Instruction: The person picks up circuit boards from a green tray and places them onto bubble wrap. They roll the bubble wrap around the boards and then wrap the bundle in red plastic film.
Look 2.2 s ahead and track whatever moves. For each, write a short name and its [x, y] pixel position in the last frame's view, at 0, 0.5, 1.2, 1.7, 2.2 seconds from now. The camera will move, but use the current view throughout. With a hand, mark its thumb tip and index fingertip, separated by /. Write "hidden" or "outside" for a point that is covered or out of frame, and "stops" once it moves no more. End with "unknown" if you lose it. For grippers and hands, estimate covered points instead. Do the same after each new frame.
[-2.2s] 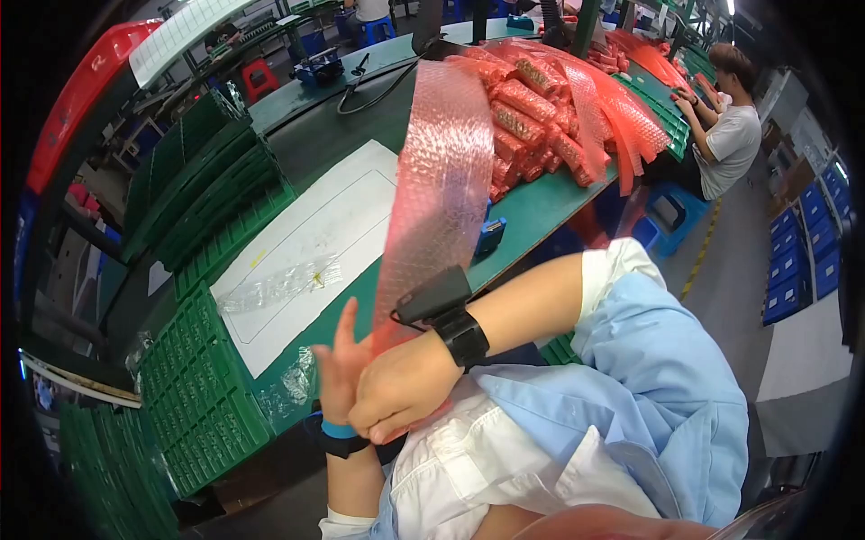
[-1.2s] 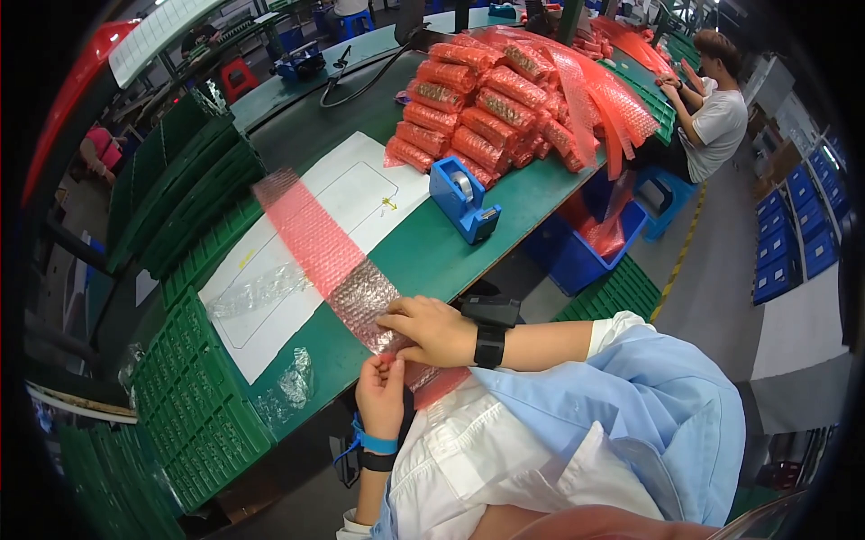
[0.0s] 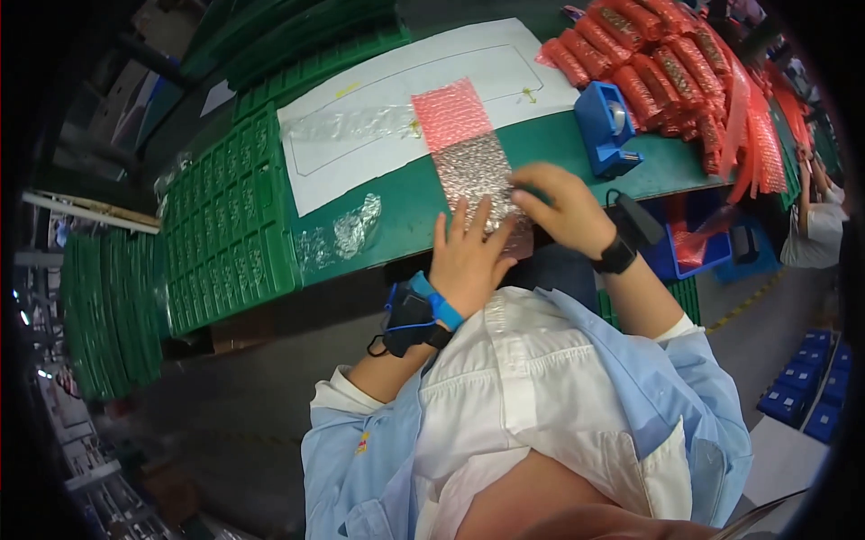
pink bubble wrap strip: [473, 165] [461, 190] stops
left hand: [509, 258]/[510, 216] [473, 215]/[467, 179] [441, 206]/[432, 176] [259, 241]/[249, 234] [270, 254]/[254, 248]
right hand: [520, 197]/[512, 178] [495, 238]/[483, 220] [483, 188]/[471, 171] stops

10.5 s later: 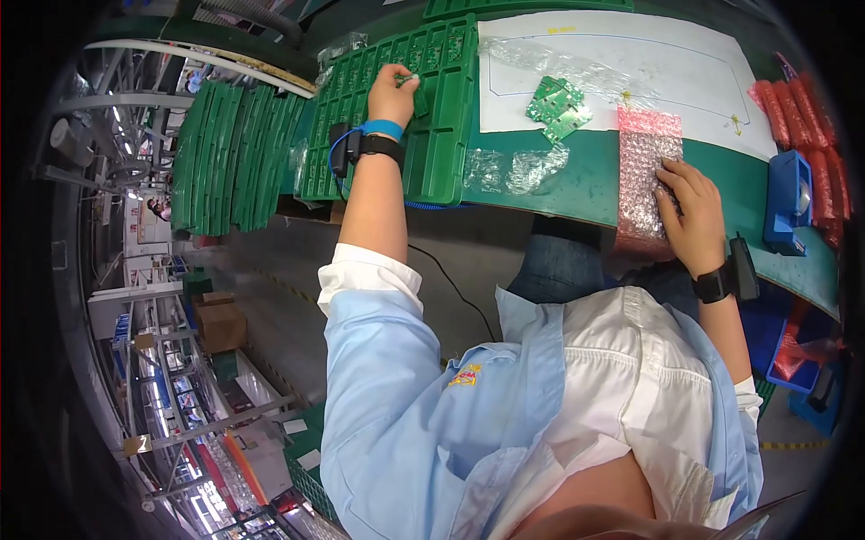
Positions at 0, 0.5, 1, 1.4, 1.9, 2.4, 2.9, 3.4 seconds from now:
handful of green circuit boards: [404, 80] [380, 86] [396, 92] [362, 86] hidden hidden hidden hidden
left hand: [421, 80]/[413, 72] [386, 76]/[385, 78] [416, 92]/[399, 88] [373, 77]/[366, 81] [396, 89]/[393, 88] [375, 90]/[368, 90] [348, 80]/[338, 78] [354, 94]/[349, 86]

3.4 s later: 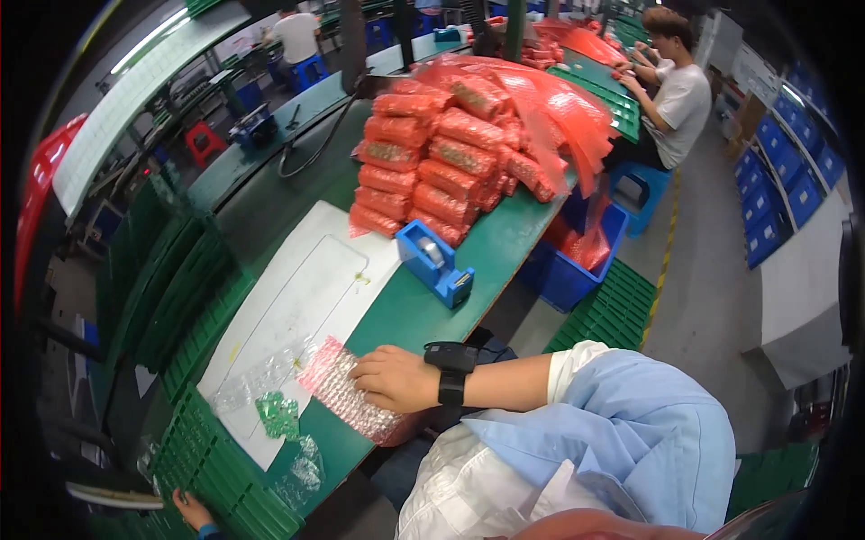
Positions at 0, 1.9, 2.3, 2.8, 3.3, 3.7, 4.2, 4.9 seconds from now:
handful of green circuit boards: hidden [197, 483] [195, 488] [189, 495] [197, 482] [195, 485] [183, 461] [263, 402]
left hand: [182, 491]/[174, 486] [202, 483]/[193, 479] [200, 486]/[190, 483] [196, 493]/[187, 489] [202, 485]/[194, 477] [203, 487]/[195, 483] [194, 449]/[179, 442] [272, 395]/[242, 389]
right hand: [370, 400]/[362, 390] [381, 373]/[368, 368] stops

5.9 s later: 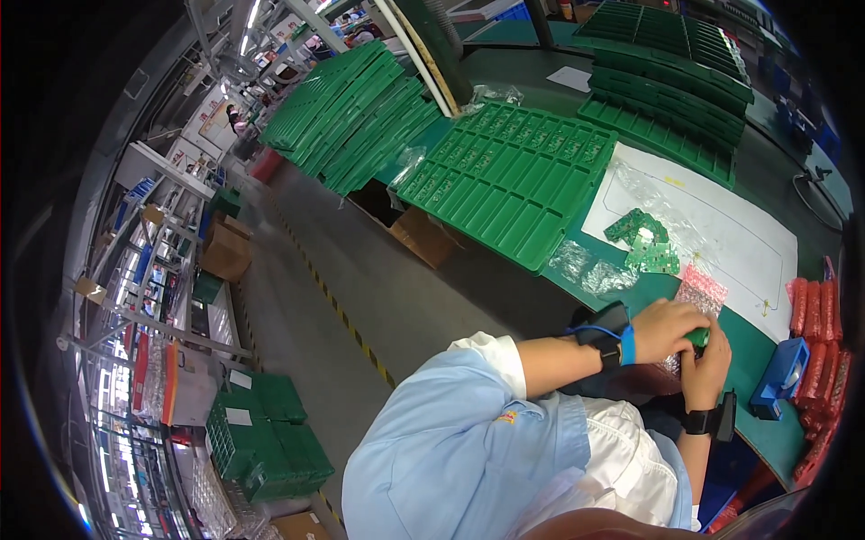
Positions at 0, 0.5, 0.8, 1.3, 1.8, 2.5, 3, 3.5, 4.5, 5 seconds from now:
pink bubble wrap strip: [688, 313] [688, 325] [691, 329] [690, 332] [689, 335] [683, 335] [686, 331] [688, 340] [684, 340] [681, 350]
small green circuit board: [696, 336] [686, 336] [697, 333] [700, 331] [699, 332] [692, 323] [692, 318] [691, 319] hidden hidden
left hand: [688, 347]/[702, 318] [685, 352]/[699, 314] [684, 353]/[704, 310] [683, 353]/[703, 312] [682, 355]/[699, 319] [679, 346]/[692, 313] [682, 344]/[689, 332] [683, 343]/[691, 331] [677, 361]/[690, 339] [679, 362]/[689, 341]
right hand: [693, 343]/[706, 317] [694, 353]/[705, 321] [701, 351]/[709, 325] [703, 343]/[710, 322] [702, 340]/[708, 323] [697, 335]/[702, 320] [707, 327]/[711, 313] [707, 305]/[711, 295] [733, 335]/[732, 327] [652, 251]/[648, 234]

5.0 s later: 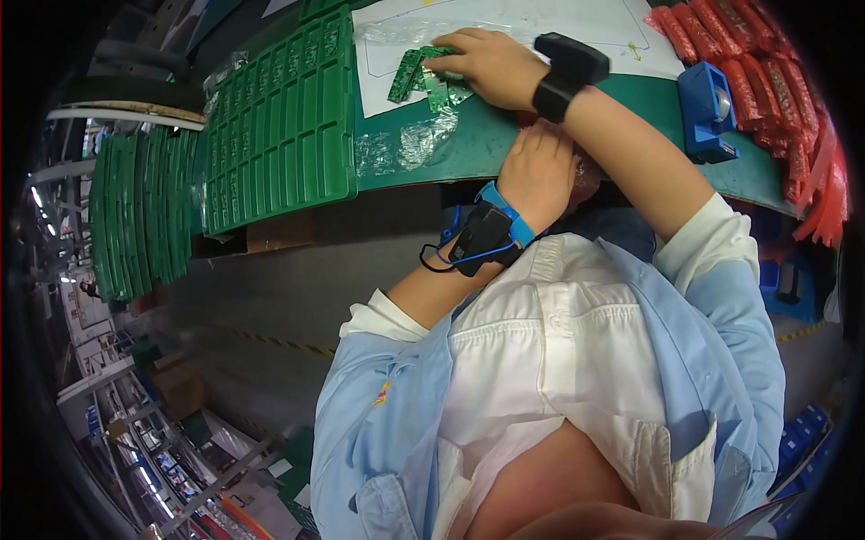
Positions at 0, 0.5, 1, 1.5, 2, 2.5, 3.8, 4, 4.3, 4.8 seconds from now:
small green circuit board: hidden [520, 58] [557, 100] [560, 89] [555, 112] [545, 108] [552, 112] [546, 117] hidden hidden
right hand: [456, 75]/[439, 64] [523, 51]/[516, 43] [563, 103]/[552, 84] [564, 92]/[556, 74] [575, 118]/[566, 97] [563, 117]/[550, 79] [575, 113]/[573, 99] [570, 119]/[578, 111] [572, 135]/[576, 127] [516, 74]/[512, 62]

